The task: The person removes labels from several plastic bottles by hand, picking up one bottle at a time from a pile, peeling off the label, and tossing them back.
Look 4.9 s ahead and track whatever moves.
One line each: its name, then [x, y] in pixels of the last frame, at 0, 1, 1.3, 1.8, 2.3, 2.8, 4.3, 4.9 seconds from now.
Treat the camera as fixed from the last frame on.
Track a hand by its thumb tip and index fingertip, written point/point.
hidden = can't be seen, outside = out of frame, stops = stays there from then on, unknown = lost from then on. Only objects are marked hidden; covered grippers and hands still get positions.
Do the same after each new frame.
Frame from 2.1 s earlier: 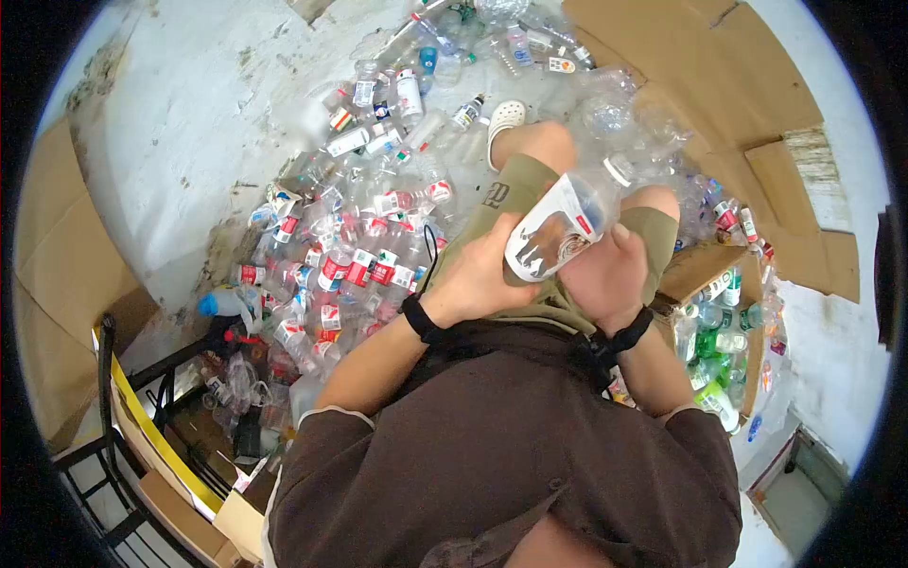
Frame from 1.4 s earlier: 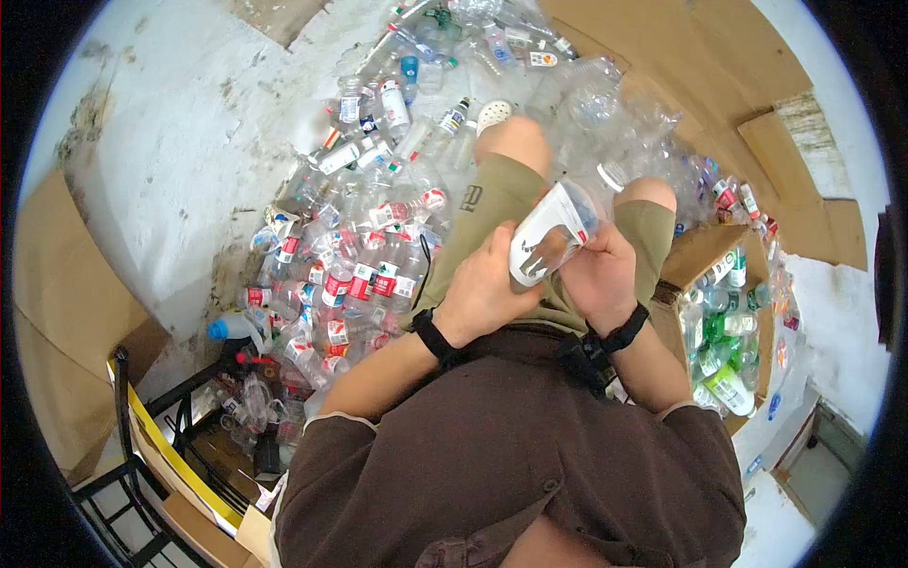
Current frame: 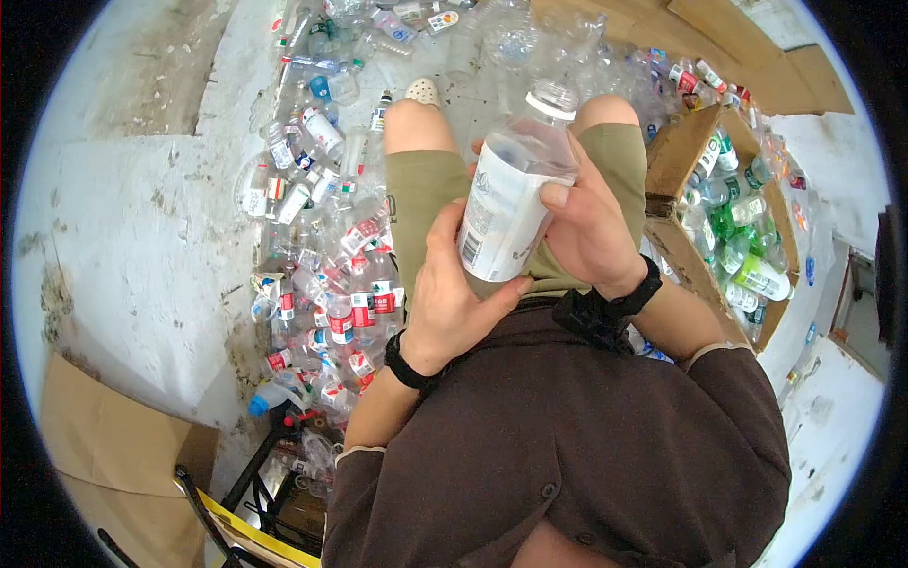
clear plastic bottle with white label: [514, 192] [516, 178] [520, 179] [496, 216] [507, 222] [514, 223] [487, 217] [489, 223]
left hand: [521, 280]/[459, 201] [515, 259]/[462, 194] [534, 269]/[478, 194] [506, 224]/[459, 149] [513, 226]/[474, 160] [517, 237]/[483, 158] [505, 228]/[455, 168] [501, 224]/[457, 172]
right hand: [548, 184]/[515, 125] [539, 168]/[532, 110] [535, 170]/[530, 110] [502, 201]/[493, 140] [523, 208]/[504, 146] [540, 213]/[521, 149] [520, 214]/[523, 200] [519, 221]/[516, 204]

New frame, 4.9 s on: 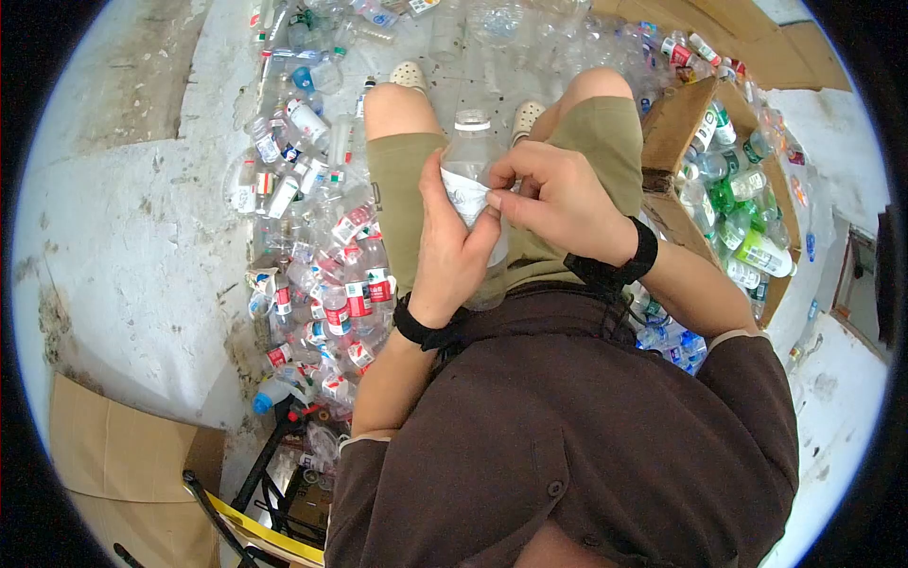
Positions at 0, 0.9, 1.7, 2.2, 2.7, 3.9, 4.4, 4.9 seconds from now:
clear plastic bottle with white label: [474, 206] [488, 212] [512, 254] [517, 238] [518, 224] [529, 229] [527, 223] [520, 222]
left hand: [487, 205]/[438, 154] [475, 187]/[477, 142] [489, 235]/[488, 221] [487, 217]/[498, 196] [492, 220]/[478, 155] [517, 227]/[492, 179] [496, 193]/[501, 174] [495, 186]/[497, 156]
right hand: [506, 202]/[501, 184] [512, 182]/[507, 165] [520, 232]/[518, 218] [525, 207]/[520, 197] [548, 207]/[546, 194] [550, 224]/[559, 187] [538, 232]/[557, 178] [547, 179]/[513, 172]

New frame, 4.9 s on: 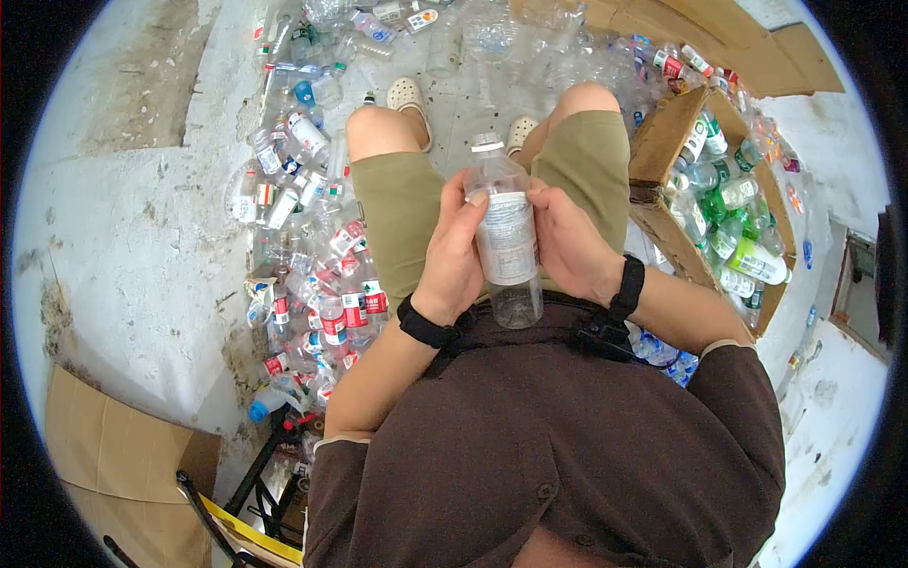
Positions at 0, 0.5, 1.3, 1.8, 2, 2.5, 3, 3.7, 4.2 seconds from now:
clear plastic bottle with white label: [504, 231] [506, 243] [503, 237] [504, 240] [518, 238] [535, 246] [532, 257] [513, 238] [488, 227]
left hand: [479, 197]/[483, 169] [491, 235]/[481, 180] [481, 217]/[476, 168] [485, 234]/[497, 188] [500, 245]/[510, 183] [518, 249]/[540, 190] [511, 248]/[534, 201] [489, 224]/[486, 168] [454, 227]/[440, 193]
right hand: [529, 190]/[498, 184] [523, 217]/[504, 185] [510, 223]/[496, 214] [516, 234]/[497, 213] [552, 212]/[504, 213] [548, 207]/[513, 206] [542, 226]/[504, 229] [537, 232]/[518, 192] [514, 210]/[497, 178]

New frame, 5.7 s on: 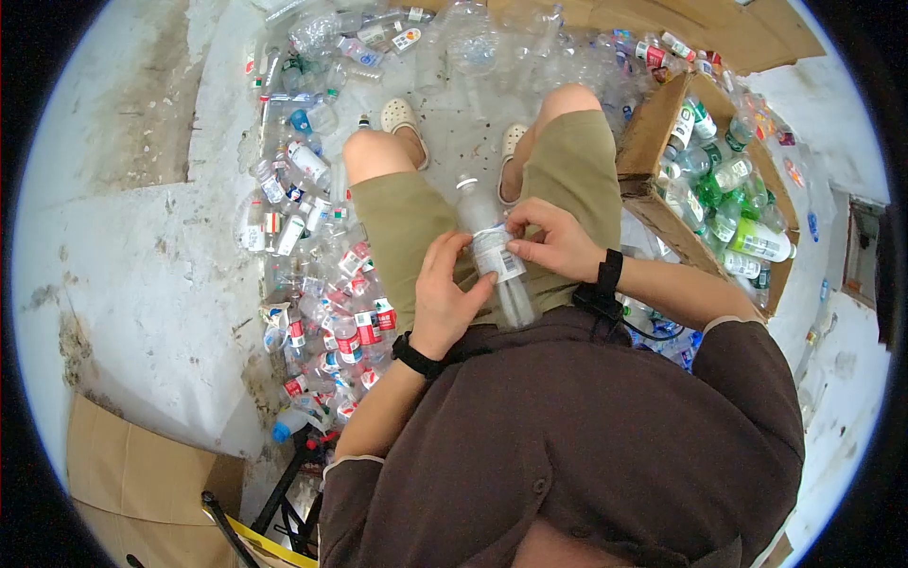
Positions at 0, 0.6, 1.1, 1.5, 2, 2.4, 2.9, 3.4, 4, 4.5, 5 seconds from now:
clear plastic bottle with white label: [494, 251] [492, 219] [486, 247] [480, 230] [494, 238] [494, 239] [493, 250] [441, 211] [456, 202] [465, 218] [467, 214]
left hand: [486, 274]/[466, 236] [485, 262]/[461, 201] [491, 270]/[476, 192] [496, 272]/[444, 188] [502, 288]/[460, 207] [497, 293]/[453, 209] [493, 307]/[450, 221] [450, 255]/[393, 200] [450, 252]/[427, 181] [459, 273]/[469, 214] [452, 256]/[468, 214]
right hand: [514, 251]/[511, 225] [508, 245]/[502, 184] [521, 270]/[506, 181] [509, 270]/[505, 157] [507, 262]/[466, 194] [513, 268]/[462, 203] [513, 271]/[457, 218] [467, 236]/[466, 162] [489, 269]/[476, 168] [492, 280]/[469, 180] [491, 279]/[465, 175]

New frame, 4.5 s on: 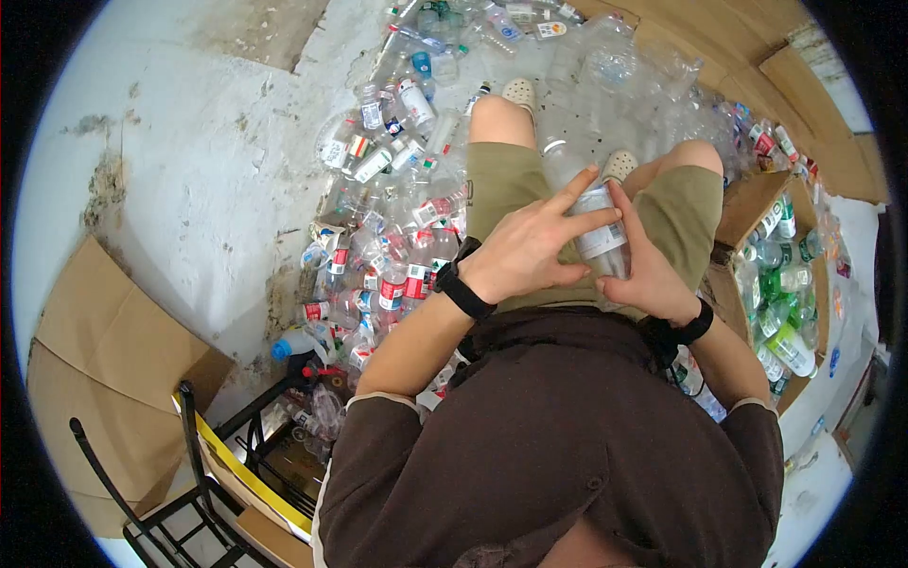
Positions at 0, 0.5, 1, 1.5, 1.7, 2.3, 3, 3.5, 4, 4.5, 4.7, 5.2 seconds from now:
clear plastic bottle with white label: [587, 216] [591, 213] [597, 204] [586, 225] [585, 232] [587, 215] [696, 65] [634, 48] stops
clear plastic bottle with dark navy label: [393, 126] [393, 126] [393, 126] [393, 126] [393, 126] [393, 126] [393, 126] [393, 126] [393, 126] [393, 126] [399, 116] [497, 29]
left hand: [577, 264]/[614, 215] [575, 245]/[611, 214] [568, 220]/[586, 173] [585, 250]/[589, 169] [588, 250]/[594, 180] [597, 257]/[587, 171] [535, 186]/[525, 123] [544, 177]/[532, 120] [536, 165]/[535, 117] [404, 127]/[388, 108] [408, 134]/[395, 117] [486, 51]/[503, 31]
right hand: [605, 282]/[616, 185] [606, 281]/[619, 179] [609, 271]/[628, 177] [613, 262]/[624, 178] [612, 267]/[615, 185] [613, 254]/[616, 179] [693, 67]/[696, 73] [645, 55]/[669, 56] [535, 24]/[526, 27] [551, 38]/[543, 41] [546, 37]/[538, 40] [506, 14]/[489, 23]

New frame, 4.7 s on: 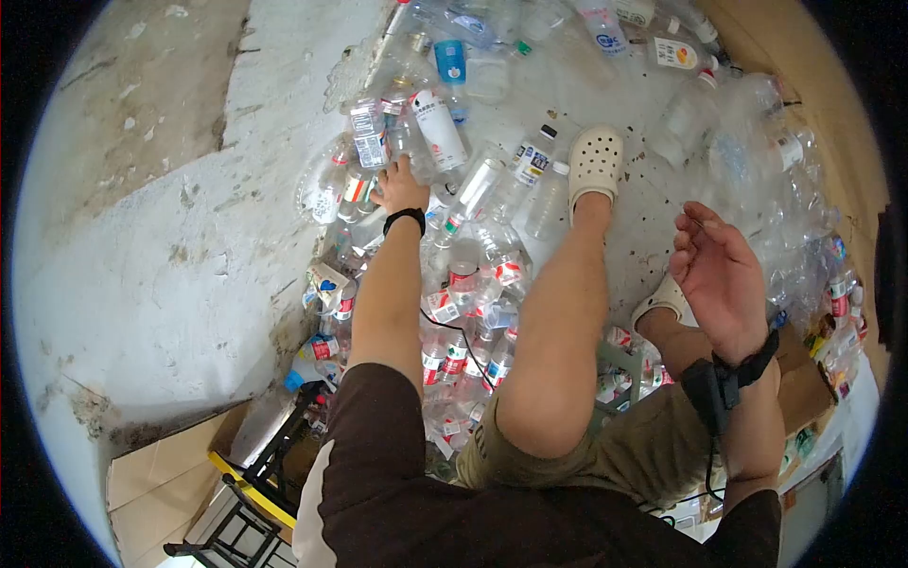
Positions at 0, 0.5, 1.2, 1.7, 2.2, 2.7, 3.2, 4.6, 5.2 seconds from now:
clear plastic bottle with dark navy label: [411, 153] [642, 290] [667, 395] [637, 416] [588, 502] [618, 452] [579, 467] [608, 479] [613, 477]
left hand: [425, 190]/[406, 159] [590, 319]/[647, 330] [656, 438]/[664, 358] [635, 463]/[632, 385] [590, 527]/[596, 505] [617, 484]/[600, 446] [608, 496]/[581, 449] [582, 535]/[614, 446] [571, 516]/[617, 442]
right hand: [713, 224]/[693, 209] [687, 284]/[634, 265] [692, 426]/[707, 345] [644, 458]/[671, 380] [620, 538]/[610, 458] [622, 487]/[614, 448] [609, 501]/[606, 444] [645, 518]/[604, 458] [640, 514]/[620, 469]

